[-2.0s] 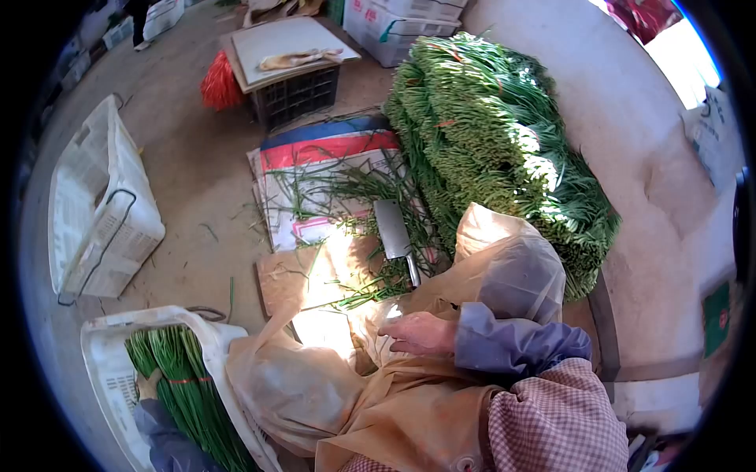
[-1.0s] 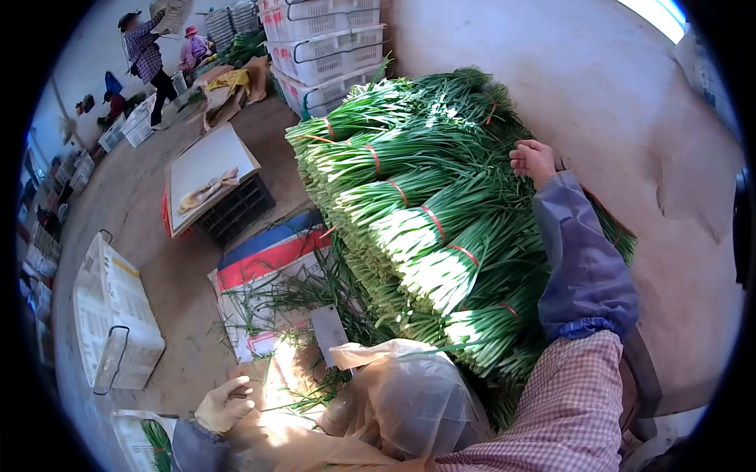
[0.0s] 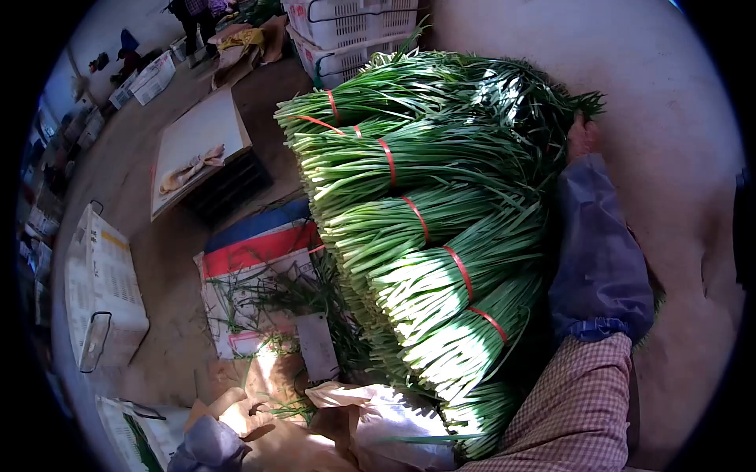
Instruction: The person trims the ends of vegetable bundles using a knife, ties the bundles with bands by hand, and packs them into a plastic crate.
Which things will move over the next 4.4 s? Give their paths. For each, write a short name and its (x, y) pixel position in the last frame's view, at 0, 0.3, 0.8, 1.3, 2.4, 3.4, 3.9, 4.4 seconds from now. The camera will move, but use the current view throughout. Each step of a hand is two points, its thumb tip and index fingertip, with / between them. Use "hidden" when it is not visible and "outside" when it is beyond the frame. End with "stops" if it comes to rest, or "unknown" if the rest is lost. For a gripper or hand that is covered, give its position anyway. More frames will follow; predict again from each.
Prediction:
chive bundle with red band: (549, 112) (564, 149) (554, 124) (547, 171) (138, 457) (172, 436) (161, 441) (175, 439)
left hand: (271, 419)/(269, 405) (270, 420)/(267, 407) (275, 426)/(271, 408) (224, 437)/(217, 373) (138, 464)/(130, 434) (184, 459)/(151, 430) (148, 453)/(146, 432) (186, 462)/(149, 423)
right hand: (575, 107)/(576, 119) (644, 176)/(640, 178) (564, 148)/(572, 139) (620, 334)/(622, 260) unknown

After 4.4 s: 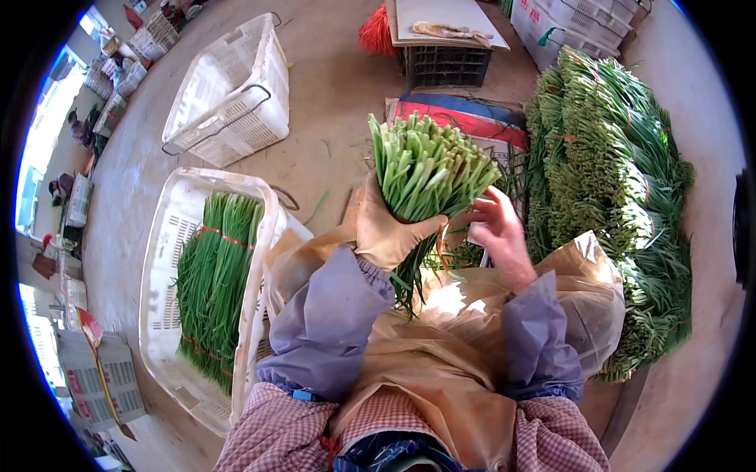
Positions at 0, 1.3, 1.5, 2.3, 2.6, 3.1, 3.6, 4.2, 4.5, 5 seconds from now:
chive bundle with red band: (425, 195) (394, 229) (391, 226) (389, 224) (442, 196) (442, 222) (420, 261) (405, 245) (377, 241) (315, 305)
steel cleaver: hidden (482, 211) (486, 200) (477, 211) (480, 208) (473, 225) stops
left hand: (446, 219)/(400, 163) (422, 247)/(428, 199) (420, 241)/(420, 198) (420, 240)/(415, 197) (447, 215)/(433, 159) (454, 268)/(414, 169) (428, 304)/(403, 194) (409, 292)/(387, 190) (375, 275)/(365, 193) (238, 351)/(225, 324)
right hand: (467, 228)/(476, 194) (476, 233)/(476, 236) (477, 238)/(481, 232) (477, 245)/(483, 239) (465, 233)/(476, 218) (495, 188)/(487, 165) (414, 219)/(423, 211) (730, 174)/(724, 152) (482, 283)/(479, 259) (386, 311)/(376, 296)

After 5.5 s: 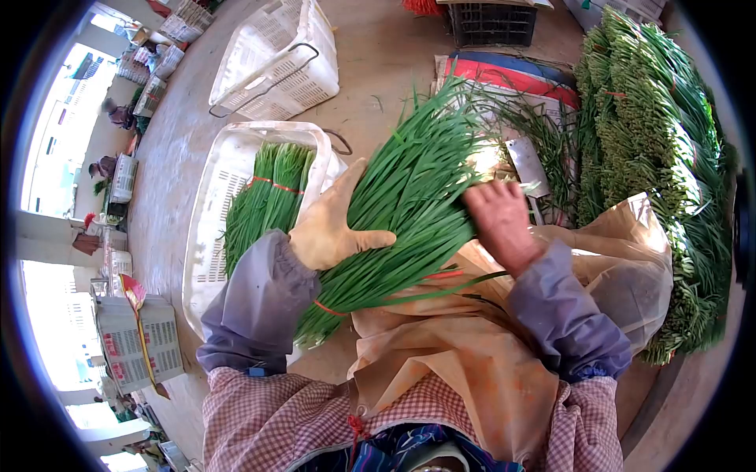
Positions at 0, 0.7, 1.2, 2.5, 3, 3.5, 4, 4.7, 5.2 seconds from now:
chive bundle with red band: (390, 218) (385, 210) (394, 216) (426, 213) (425, 214) (426, 206) (437, 198) (433, 211) (402, 222)
left hand: (389, 246)/(357, 168) (372, 216)/(364, 176) (378, 212)/(384, 192) (409, 226)/(398, 196) (398, 212)/(399, 194) (385, 210)/(385, 185) (390, 212)/(389, 188) (404, 214)/(393, 177) (369, 209)/(364, 190)
right hand: (479, 214)/(470, 199) (428, 217)/(421, 208) (436, 172)/(432, 155) (452, 189)/(458, 187) (518, 169)/(518, 160) (512, 198)/(509, 188) (505, 146)/(500, 140) (581, 142)/(580, 140) (423, 288)/(428, 257)

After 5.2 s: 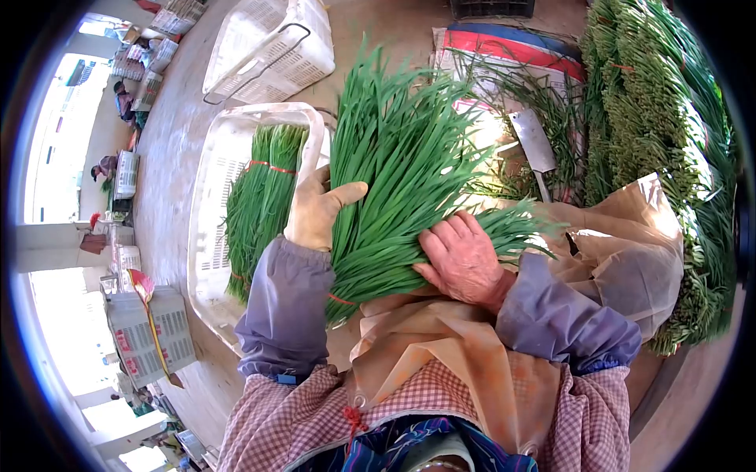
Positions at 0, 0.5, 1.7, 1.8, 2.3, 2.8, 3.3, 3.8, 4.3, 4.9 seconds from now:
chive bundle with red band: (396, 201) (412, 194) (422, 187) (430, 211) (433, 219) (438, 226) (428, 226) (442, 227) (442, 223) (462, 220)
left hand: (360, 189)/(355, 168) (400, 223)/(365, 150) (425, 257)/(435, 197) (429, 307)/(462, 249) (380, 292)/(368, 202) (390, 288)/(387, 213) (387, 290)/(385, 216) (390, 290)/(380, 215) (389, 285)/(384, 213) (392, 283)/(383, 207)
right hand: (420, 270)/(424, 238) (423, 264)/(409, 224) (407, 197)/(404, 161) (424, 183)/(424, 152) (510, 167)/(512, 149) (521, 208)/(520, 191) (489, 247)/(483, 235) (598, 191)/(595, 182) (462, 263)/(464, 250) (580, 220)/(581, 215)

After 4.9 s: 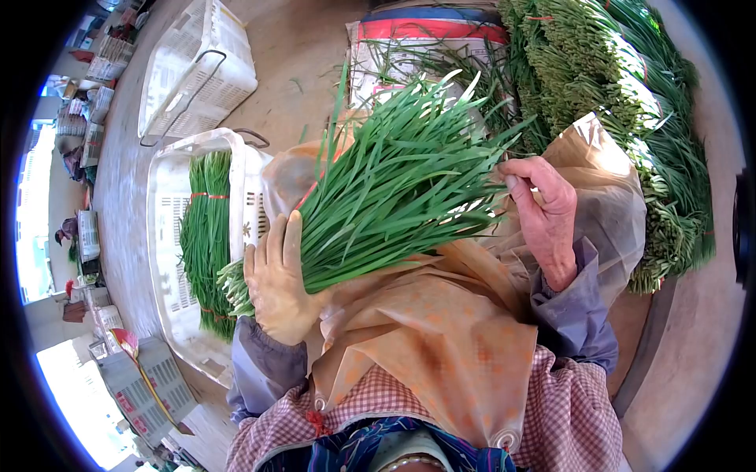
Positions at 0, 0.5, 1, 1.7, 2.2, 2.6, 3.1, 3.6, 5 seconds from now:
chive bundle with red band: (378, 206) (352, 219) (320, 252) (299, 182) (367, 131) (359, 152) (363, 151) (355, 153) (363, 149)
steel cleaver: (458, 111) (458, 111) (458, 111) (458, 111) (458, 111) (461, 113) (448, 101) (438, 93) (446, 104)
left hand: (326, 283)/(292, 213) (327, 285)/(301, 214) (347, 383)/(359, 364) (335, 212)/(314, 163) (381, 142)/(362, 108) (391, 159)/(371, 123) (411, 148)/(388, 106) (404, 151)/(385, 109) (414, 149)/(392, 107)
right hand: (502, 178)/(502, 171) (533, 124)/(529, 117) (369, 236)/(343, 216) (406, 190)/(413, 187) (411, 154)/(410, 148) (472, 157)/(477, 137) (453, 132)/(453, 134) (414, 125)/(417, 117) (468, 135)/(465, 122)

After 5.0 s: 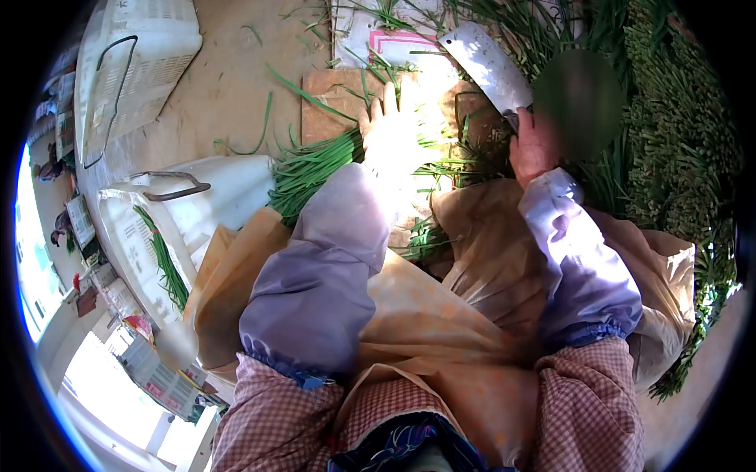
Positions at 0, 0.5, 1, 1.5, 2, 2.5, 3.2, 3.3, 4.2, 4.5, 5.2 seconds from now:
chive bundle with red band: (354, 153) (357, 145) (353, 147) (356, 146) (357, 143) (352, 144) (402, 126) (401, 153) (304, 458) outside (184, 443)
steel cleaver: (489, 73) (488, 65) (440, 106) (445, 104) (431, 92) (424, 97) (523, 106) (523, 106) (523, 106) (523, 106) hidden
left hand: (436, 149)/(402, 80) (432, 138)/(389, 76) (423, 133)/(391, 95) (421, 136)/(393, 100) (417, 124)/(400, 100) (417, 134)/(400, 99) (419, 144)/(362, 70) (447, 183)/(351, 57) (356, 454)/(209, 405) outside/(207, 428) outside/(139, 470)
right hand: (517, 131)/(517, 112) (502, 121)/(513, 101) (477, 162)/(481, 159) (471, 156)/(485, 160) (458, 137)/(466, 140) (453, 147)/(458, 147) (492, 143)/(524, 95) (442, 214)/(479, 80) (434, 374)/(438, 335) outside (328, 469)/(295, 375)

